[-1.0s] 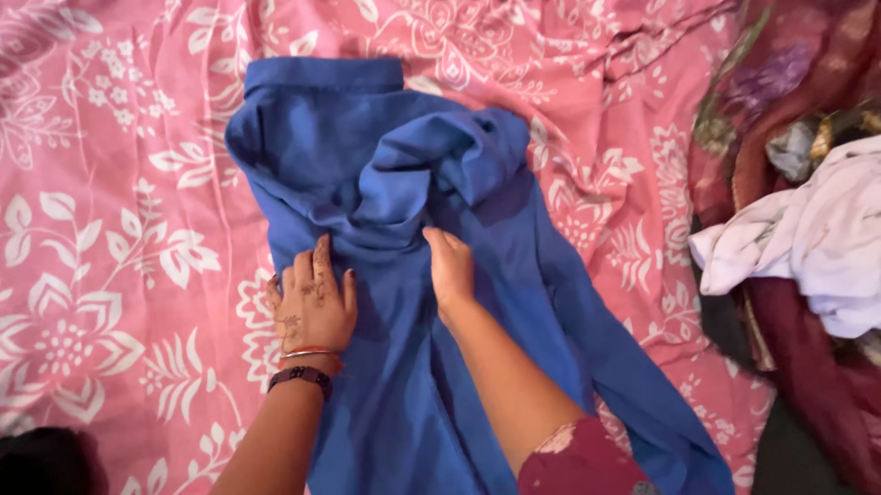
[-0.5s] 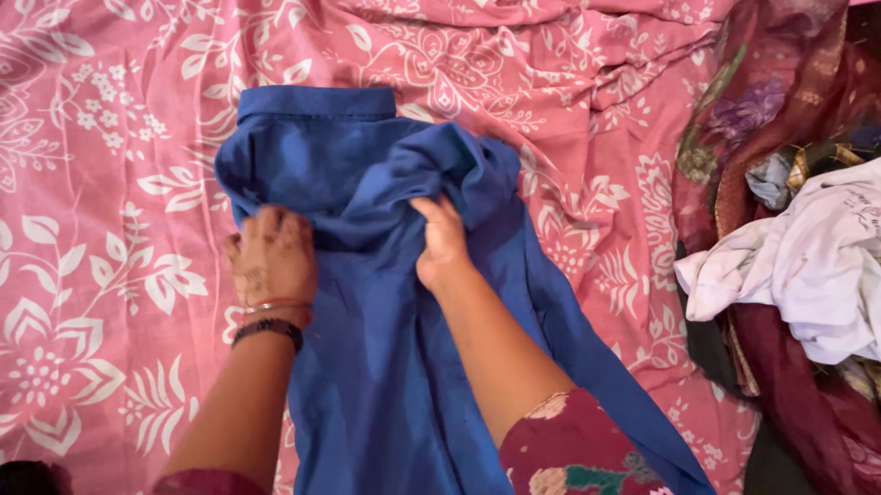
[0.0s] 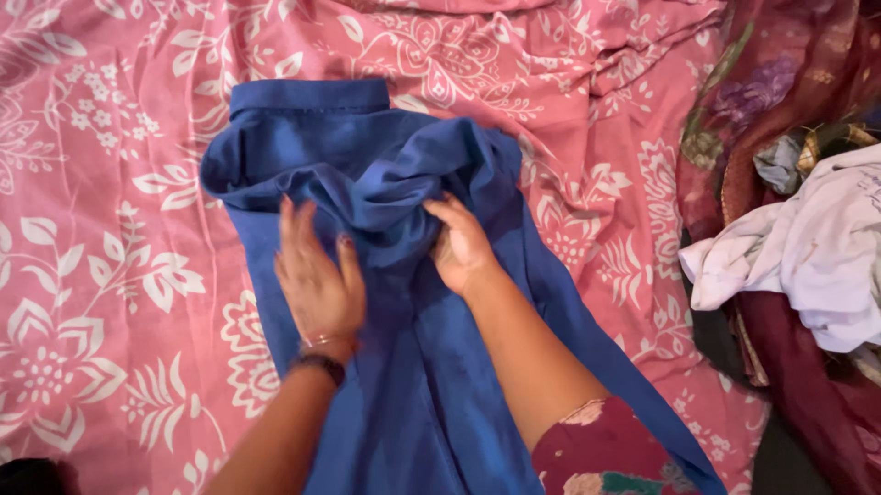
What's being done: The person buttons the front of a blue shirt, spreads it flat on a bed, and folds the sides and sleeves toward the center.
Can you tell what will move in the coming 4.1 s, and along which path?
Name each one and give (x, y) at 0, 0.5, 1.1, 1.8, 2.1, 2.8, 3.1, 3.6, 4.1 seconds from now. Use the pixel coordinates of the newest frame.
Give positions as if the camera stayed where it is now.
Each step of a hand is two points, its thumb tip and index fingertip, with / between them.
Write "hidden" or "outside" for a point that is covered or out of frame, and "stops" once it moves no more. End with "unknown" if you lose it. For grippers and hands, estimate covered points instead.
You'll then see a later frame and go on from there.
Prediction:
blue long-sleeved shirt: (420, 346) (426, 340) (411, 359) (438, 357) (433, 354) (450, 356) (460, 346) (446, 357) (446, 357)
left hand: (344, 238)/(306, 203) (301, 184)/(289, 171) (370, 306)/(339, 260) outside/(419, 456) outside outside outside outside (416, 337)/(428, 315)
right hand: (424, 202)/(414, 185) (433, 239)/(426, 228) (438, 263)/(425, 257) (437, 443)/(439, 431) outside/(439, 462) outside outside outside/(483, 458) (456, 327)/(468, 291)

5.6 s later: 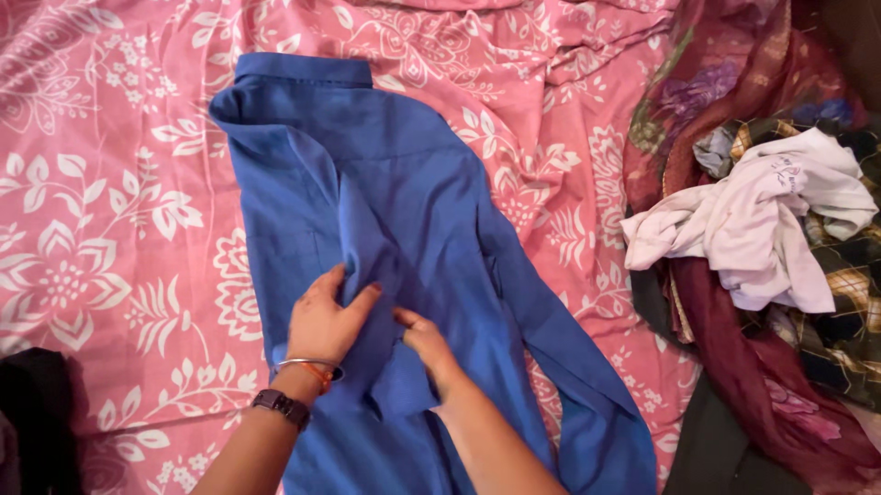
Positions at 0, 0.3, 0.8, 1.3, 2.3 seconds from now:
left hand: (376, 283)/(341, 262) (343, 287)/(326, 256) (333, 306)/(352, 302) (365, 343)/(313, 311) (329, 382)/(345, 360)
right hand: (393, 334)/(377, 310) (423, 292)/(392, 281) (389, 332)/(370, 319) (424, 322)/(389, 335) (411, 396)/(396, 387)

